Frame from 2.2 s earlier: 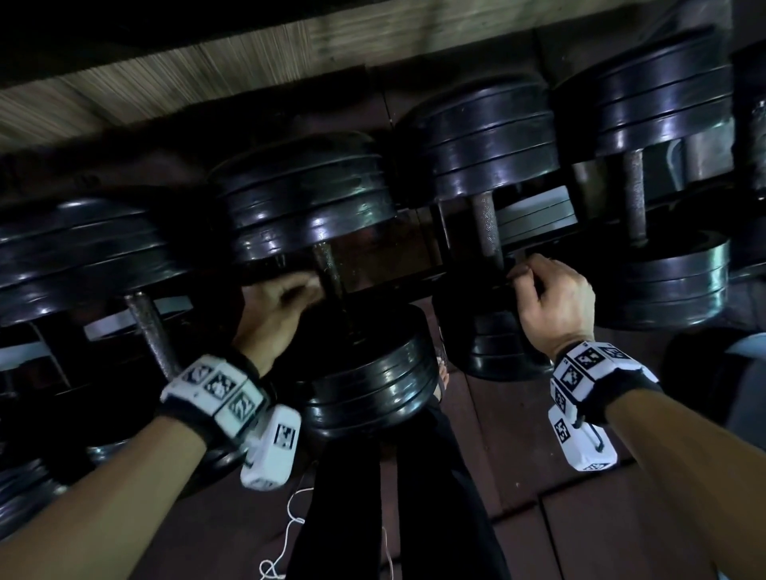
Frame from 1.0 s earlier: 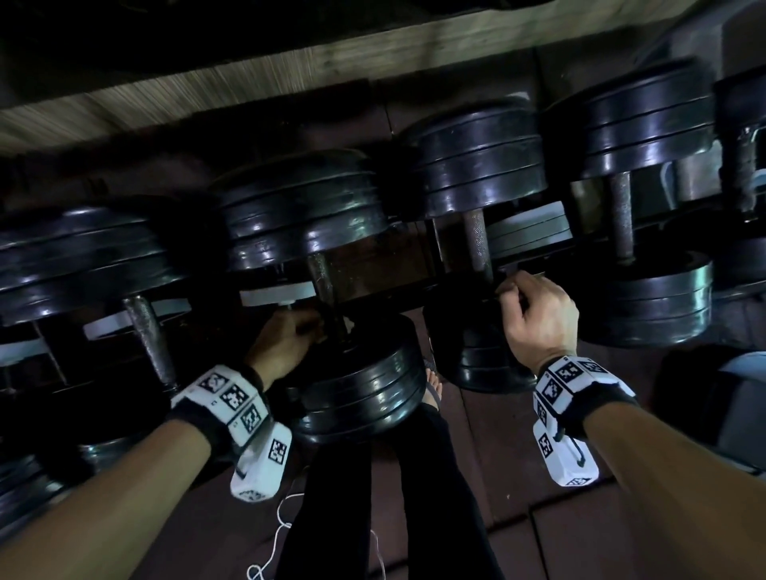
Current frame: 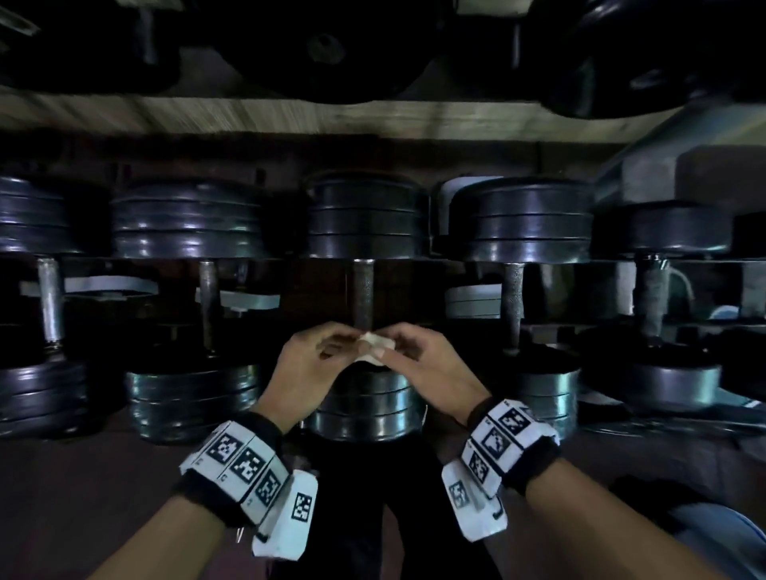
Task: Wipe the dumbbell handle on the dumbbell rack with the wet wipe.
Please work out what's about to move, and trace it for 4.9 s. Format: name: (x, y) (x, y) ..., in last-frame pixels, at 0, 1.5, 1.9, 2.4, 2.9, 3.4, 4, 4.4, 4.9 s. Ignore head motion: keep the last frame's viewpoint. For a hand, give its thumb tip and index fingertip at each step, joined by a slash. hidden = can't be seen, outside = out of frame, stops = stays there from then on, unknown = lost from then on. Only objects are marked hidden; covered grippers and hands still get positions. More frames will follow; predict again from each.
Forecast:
white wet wipe: (375, 347) (393, 339) (375, 345) (397, 338) (357, 346) (379, 342) (373, 340) (369, 339) (386, 269)
left hand: (364, 346)/(363, 339) (263, 350)/(250, 366) (264, 350)/(251, 366) (264, 350)/(250, 365) (265, 350)/(251, 366) (332, 348)/(336, 326) (350, 336)/(353, 339) (368, 343)/(366, 336) (326, 337)/(343, 332)
right hand: (376, 348)/(373, 342) (386, 339)/(391, 343) (369, 349)/(369, 347) (397, 340)/(398, 343) (360, 351)/(354, 348) (377, 342)/(378, 341) (392, 341)/(383, 338) (371, 347)/(366, 332) (385, 276)/(378, 281)

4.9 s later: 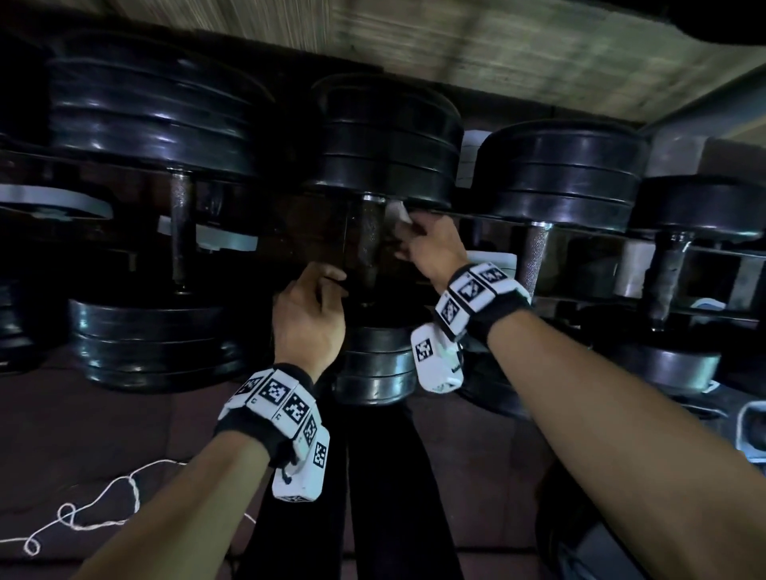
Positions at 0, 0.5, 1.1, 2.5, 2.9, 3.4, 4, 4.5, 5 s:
white wet wipe: (396, 215) (358, 206) (362, 236) (409, 237) (386, 233) (391, 251) (387, 247) (387, 281) (385, 244)
left hand: (325, 284)/(345, 280) (328, 282)/(350, 281) (358, 247)/(363, 232) (283, 256)/(282, 251) (235, 267)/(226, 266) (232, 266)/(225, 272) (231, 269)/(223, 272) (229, 269)/(219, 276) (232, 268)/(222, 280)
right hand: (395, 223)/(386, 227) (369, 223)/(354, 217) (371, 243)/(368, 251) (416, 238)/(412, 242) (393, 240)/(385, 232) (393, 251)/(382, 244) (388, 258)/(375, 255) (386, 284)/(379, 281) (390, 259)/(385, 253)

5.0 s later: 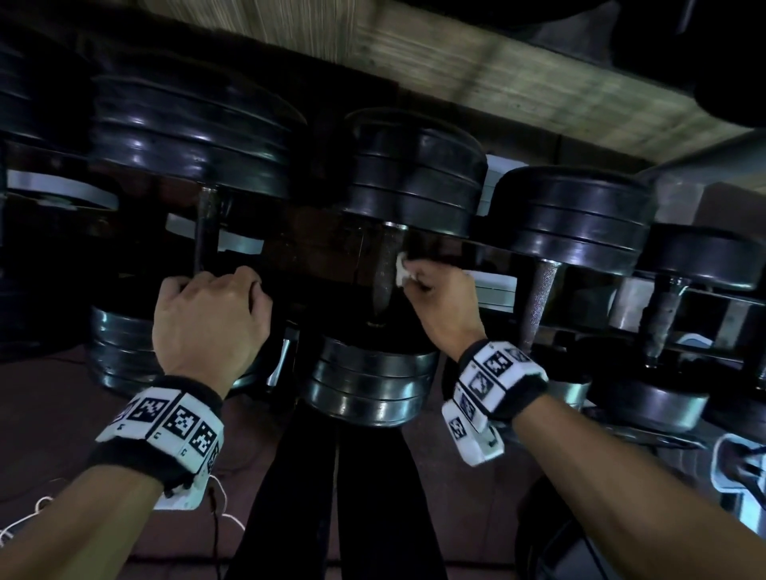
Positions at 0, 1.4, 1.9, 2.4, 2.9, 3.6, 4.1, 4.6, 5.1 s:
white wet wipe: (402, 269) (371, 313) (372, 240) (375, 237) (370, 247) (357, 303) (367, 258) (373, 272) (359, 299)
left hand: (256, 285)/(244, 295) (332, 308)/(337, 288) (370, 241)/(372, 241) (378, 239)/(372, 251) (376, 251)/(377, 255) (368, 295)/(366, 307) (370, 258)/(378, 259) (373, 278)/(369, 290) (366, 296)/(370, 294)
right hand: (407, 285)/(401, 278) (379, 313)/(366, 308) (531, 320)/(525, 315) (566, 342)/(544, 338) (566, 343)/(542, 341) (566, 343)/(547, 343) stops

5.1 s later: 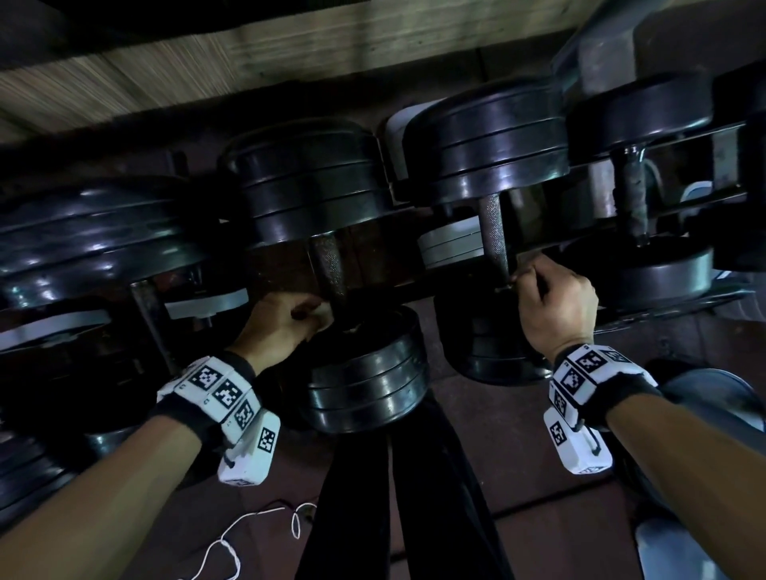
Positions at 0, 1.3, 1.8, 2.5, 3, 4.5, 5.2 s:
white wet wipe: (322, 315) (552, 278) (582, 265) (584, 285) (584, 301) (556, 303) (547, 294)
left hand: (328, 309)/(329, 306) (562, 279)/(541, 269) (581, 263)/(559, 254) (548, 242)/(537, 225) (540, 262)/(542, 256) (543, 285)/(538, 292) (532, 273)/(531, 260)
right hand: (529, 270)/(519, 277) (564, 265)/(562, 252) (599, 266)/(591, 217) (597, 295)/(582, 242) (580, 307)/(562, 291) (555, 298)/(531, 259) (552, 300)/(557, 291)

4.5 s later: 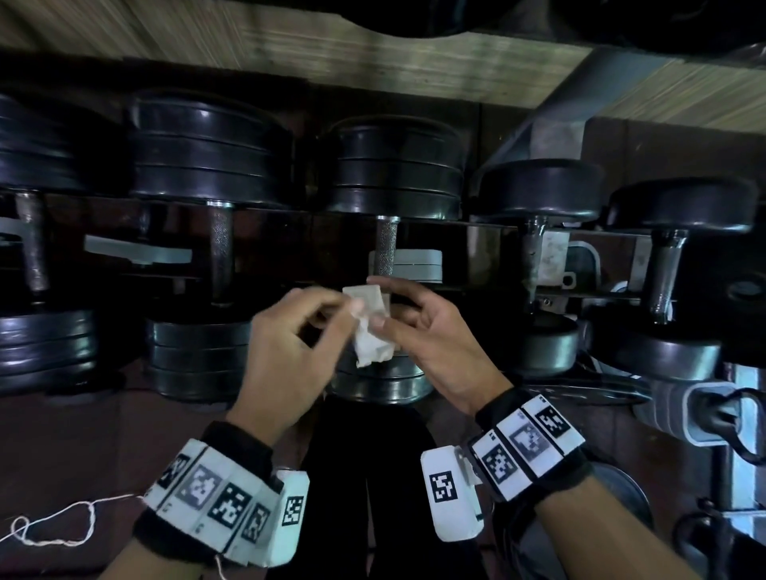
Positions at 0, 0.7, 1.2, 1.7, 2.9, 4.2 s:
white wet wipe: (369, 323) (370, 314) (371, 306) (371, 309) (377, 311) (368, 310)
left hand: (350, 300)/(351, 307) (362, 291)/(370, 281) (347, 275)/(359, 267) (350, 298)/(366, 282) (360, 323)/(376, 304) (347, 309)/(354, 296)
right hand: (371, 318)/(371, 280) (370, 320)/(380, 314) (377, 315)/(394, 309) (383, 306)/(383, 291) (392, 280)/(385, 264) (376, 303)/(376, 290)

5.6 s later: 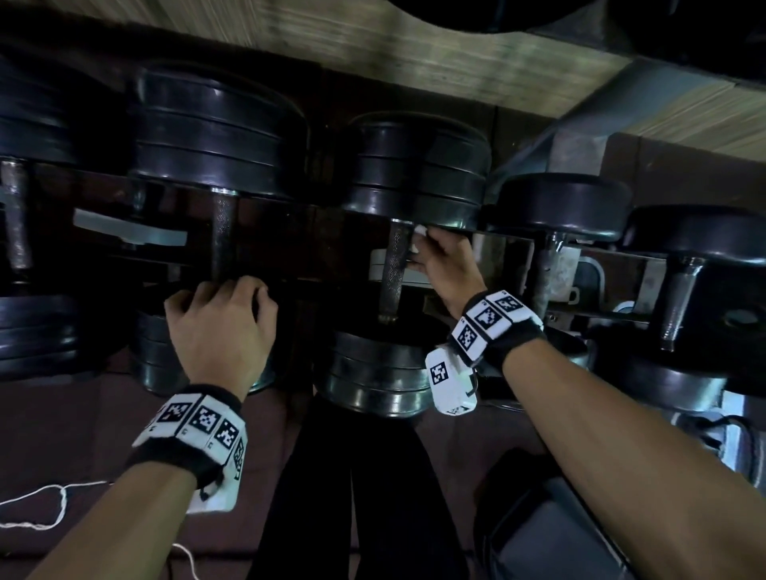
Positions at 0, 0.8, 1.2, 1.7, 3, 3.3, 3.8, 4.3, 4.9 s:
white wet wipe: (419, 236) (376, 248) (381, 236) (424, 265) (392, 317) (403, 311) hidden hidden (399, 306)
left hand: (259, 290)/(256, 296) (368, 246)/(365, 246) (384, 228)/(391, 231) (411, 263)/(415, 257) (337, 309)/(350, 300) (393, 319)/(396, 300) (373, 302)/(373, 312) (374, 298)/(375, 304) (392, 304)/(388, 301)
right hand: (414, 234)/(403, 245) (422, 278)/(414, 273) (419, 289)/(406, 290) (420, 264)/(414, 247) (414, 320)/(403, 319) (407, 320)/(402, 307) (424, 316)/(417, 306) (424, 315)/(415, 309) (402, 308)/(403, 300)

